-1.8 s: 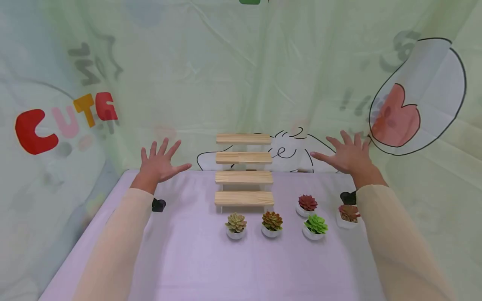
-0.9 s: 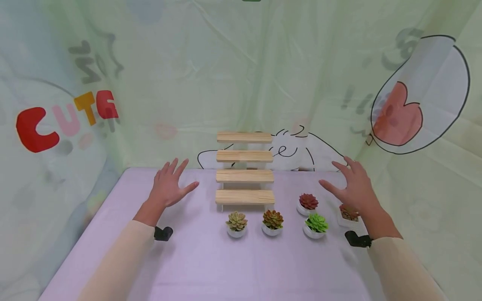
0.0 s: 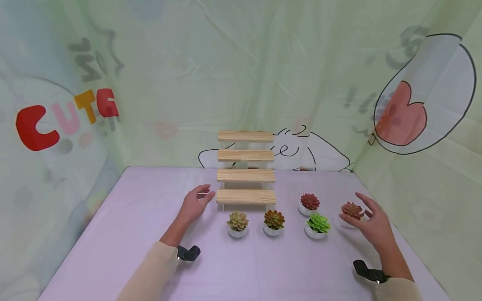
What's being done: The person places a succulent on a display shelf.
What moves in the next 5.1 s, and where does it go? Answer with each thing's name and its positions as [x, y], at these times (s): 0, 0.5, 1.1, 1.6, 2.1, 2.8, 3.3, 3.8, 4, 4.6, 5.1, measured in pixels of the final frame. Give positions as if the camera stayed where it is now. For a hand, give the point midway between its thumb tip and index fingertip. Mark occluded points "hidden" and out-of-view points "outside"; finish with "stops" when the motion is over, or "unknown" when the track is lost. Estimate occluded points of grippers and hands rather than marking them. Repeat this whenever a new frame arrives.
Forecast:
pink succulent in square white pot: [351, 213] [351, 213] [351, 214] [350, 214] [345, 206] [331, 190] [314, 181] [296, 175] [288, 172] [266, 168] [254, 160]
left hand: [223, 188] [228, 190] [232, 191] stops
right hand: [360, 202] [360, 206] [361, 214] [362, 215] [357, 208] [342, 192] [323, 184] [306, 178] [298, 177] [276, 173] [264, 165]

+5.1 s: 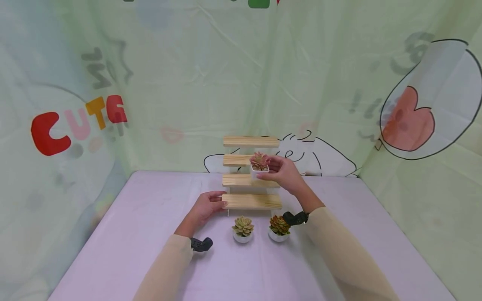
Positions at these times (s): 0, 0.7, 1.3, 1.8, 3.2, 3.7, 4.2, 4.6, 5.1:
pink succulent in square white pot: [259, 165] [246, 147] [239, 132] stops
right hand: [270, 169] [257, 152] [250, 134] [248, 133] [255, 138] [265, 150] [277, 163] [290, 177] [306, 195]

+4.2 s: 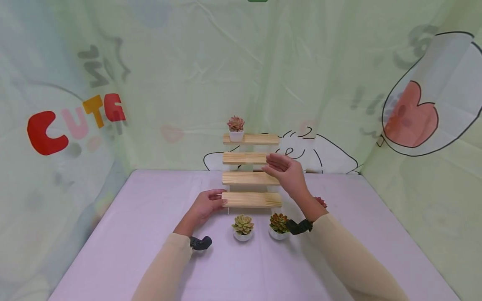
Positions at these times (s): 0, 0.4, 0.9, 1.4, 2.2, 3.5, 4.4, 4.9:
right hand: [277, 161] [290, 175] [307, 193] [329, 210] [333, 224] [333, 229] stops

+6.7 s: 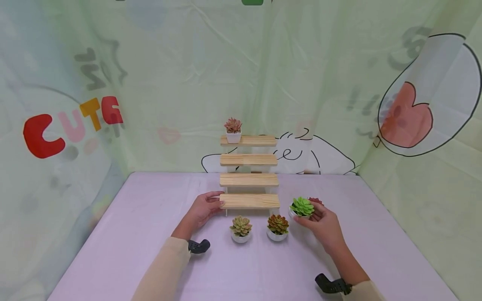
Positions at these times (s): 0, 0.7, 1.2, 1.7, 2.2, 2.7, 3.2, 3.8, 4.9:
bright green succulent in round white pot: [301, 209] [295, 199] [290, 191] [286, 181] [282, 171] [277, 161] [272, 149] [268, 138] [265, 130]
right hand: [310, 208] [304, 197] [298, 190] [295, 180] [292, 171] [286, 162] [282, 150] [277, 140] [275, 131]

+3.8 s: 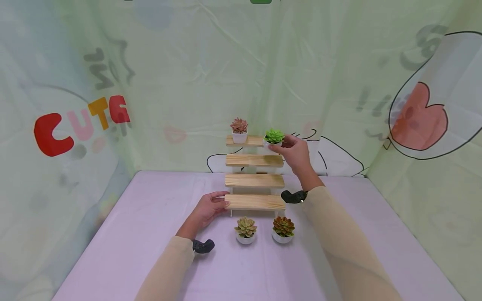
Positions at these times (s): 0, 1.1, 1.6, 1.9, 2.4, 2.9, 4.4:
right hand: [284, 141] [282, 132] [281, 136] [283, 134] [291, 141] [302, 160] [330, 204]

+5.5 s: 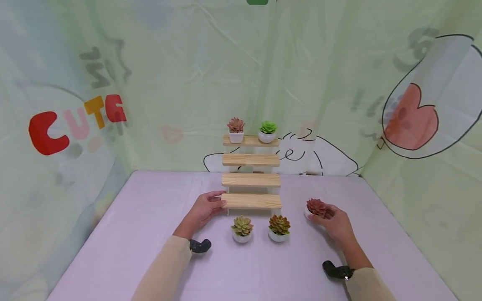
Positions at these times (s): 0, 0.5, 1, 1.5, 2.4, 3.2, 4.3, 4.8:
dark red succulent in round white pot: [316, 209] [316, 210] [315, 209] [313, 210] [293, 190] [266, 169] [239, 152] [239, 152]
right hand: [324, 211] [325, 210] [325, 210] [322, 209] [302, 189] [276, 170] [249, 153] [248, 153]

